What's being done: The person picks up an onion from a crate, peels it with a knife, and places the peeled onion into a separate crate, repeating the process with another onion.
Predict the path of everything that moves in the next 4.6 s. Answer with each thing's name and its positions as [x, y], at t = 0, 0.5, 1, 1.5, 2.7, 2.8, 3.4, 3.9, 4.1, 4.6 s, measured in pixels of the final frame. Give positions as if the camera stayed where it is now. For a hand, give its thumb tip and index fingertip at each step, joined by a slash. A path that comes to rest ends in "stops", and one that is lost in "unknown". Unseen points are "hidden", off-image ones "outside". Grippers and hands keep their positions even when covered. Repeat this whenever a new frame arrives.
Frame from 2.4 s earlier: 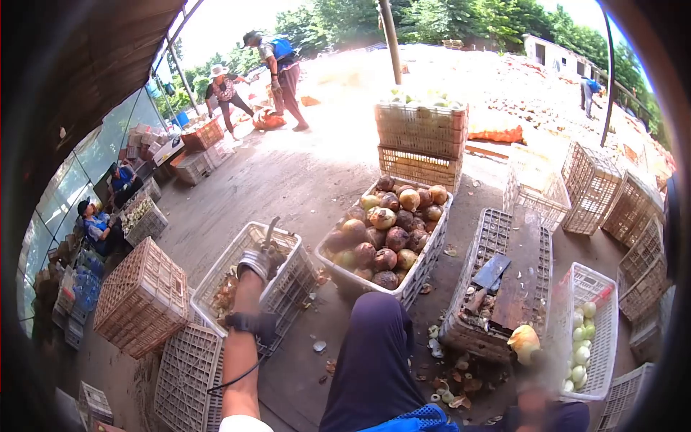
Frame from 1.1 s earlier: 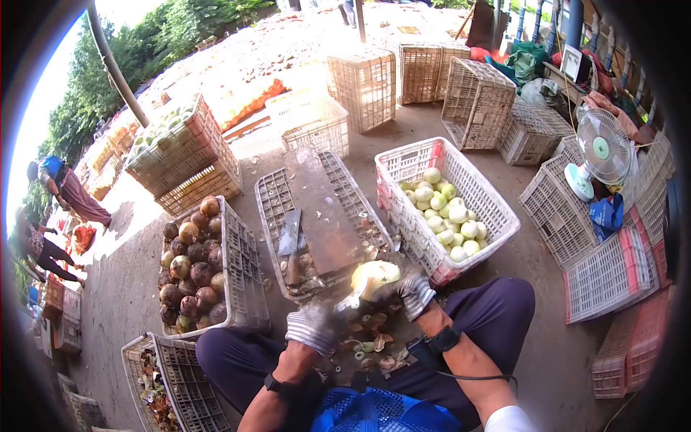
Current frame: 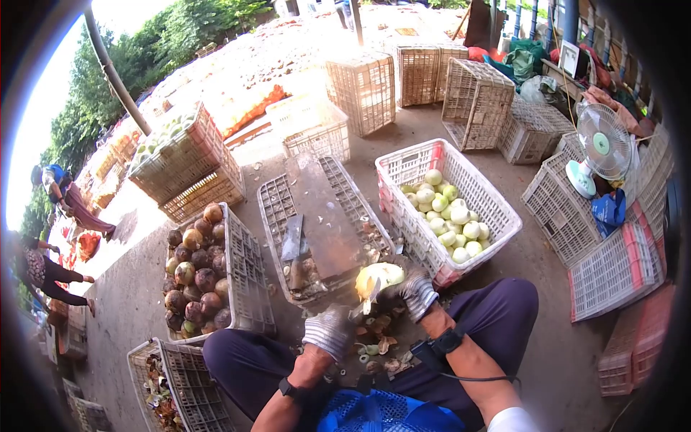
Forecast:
large pale onion: [379, 281] [381, 278] [369, 294] [378, 282] [378, 282] [377, 284] [376, 305] stops
small curved peeling knife: [367, 300] [347, 295] [325, 282] [333, 289] [351, 294] [367, 291] [355, 294] [361, 309] [357, 304] [356, 316]
left hand: [358, 323]/[347, 316] [358, 324]/[348, 316] [349, 308]/[340, 290] [345, 309]/[337, 295] [358, 312]/[349, 303] [361, 318]/[351, 307] [356, 320]/[345, 313] [346, 328]/[342, 322] stops
right hand: [381, 296]/[385, 262] [385, 294]/[386, 261] [371, 315]/[371, 270] [390, 290]/[376, 274] [402, 279]/[372, 270] [401, 281]/[372, 271] [394, 305]/[368, 282] [391, 316]/[366, 285] [392, 318]/[364, 284] [390, 317]/[370, 281]

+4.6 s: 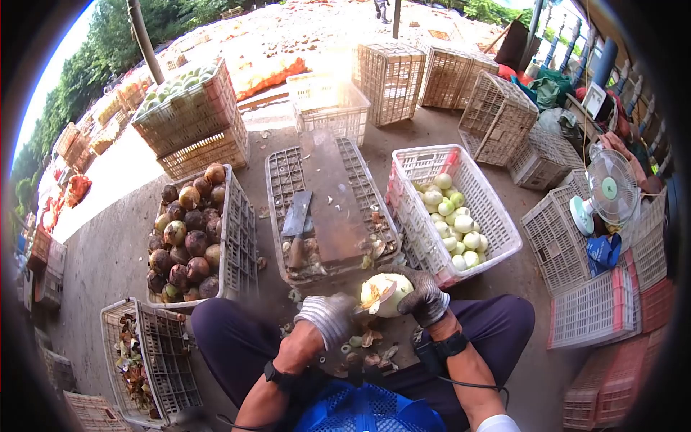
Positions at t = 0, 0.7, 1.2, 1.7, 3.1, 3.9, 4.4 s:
large pale onion: [387, 295] [387, 294] [398, 284] [399, 278] [369, 280] [357, 276] hidden
small curved peeling knife: [364, 307] [354, 295] [286, 249] [138, 355] [156, 403] [164, 396] [145, 287]
left hand: [354, 322]/[348, 313] [351, 318]/[341, 309] [294, 289]/[287, 268] [144, 366]/[148, 366] [158, 399]/[166, 397] [179, 396]/[177, 396] [172, 324]/[169, 313]
right hand: [403, 313]/[382, 273] [399, 318]/[385, 268] [418, 295]/[401, 258] [381, 271]/[383, 245] [344, 266]/[349, 243] [300, 278]/[301, 254] [297, 287]/[296, 261]

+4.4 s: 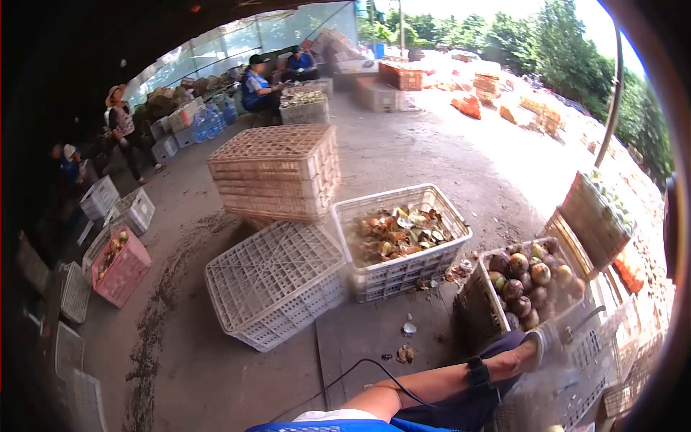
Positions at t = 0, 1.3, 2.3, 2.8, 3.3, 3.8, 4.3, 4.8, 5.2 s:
small curved peeling knife: [583, 322] outside outside [539, 428] outside [558, 426] [560, 428] outside outside
left hand: [560, 347]/[561, 340] outside outside outside outside outside outside outside outside
right hand: [557, 413]/[561, 402] outside outside outside outside outside outside outside outside

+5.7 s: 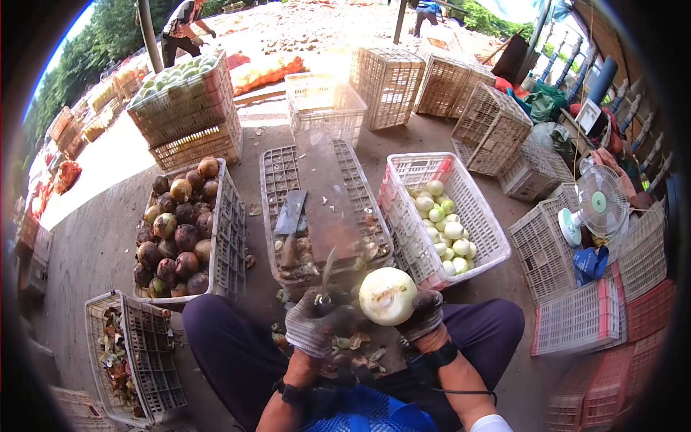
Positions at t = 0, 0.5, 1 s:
small curved peeling knife: [326, 276] [343, 293] [373, 307]
left hand: [347, 310]/[339, 296] [344, 311]/[337, 296] [352, 319]/[355, 309]
right hand: [393, 310]/[388, 284] [392, 314]/[370, 287] [390, 318]/[373, 288]

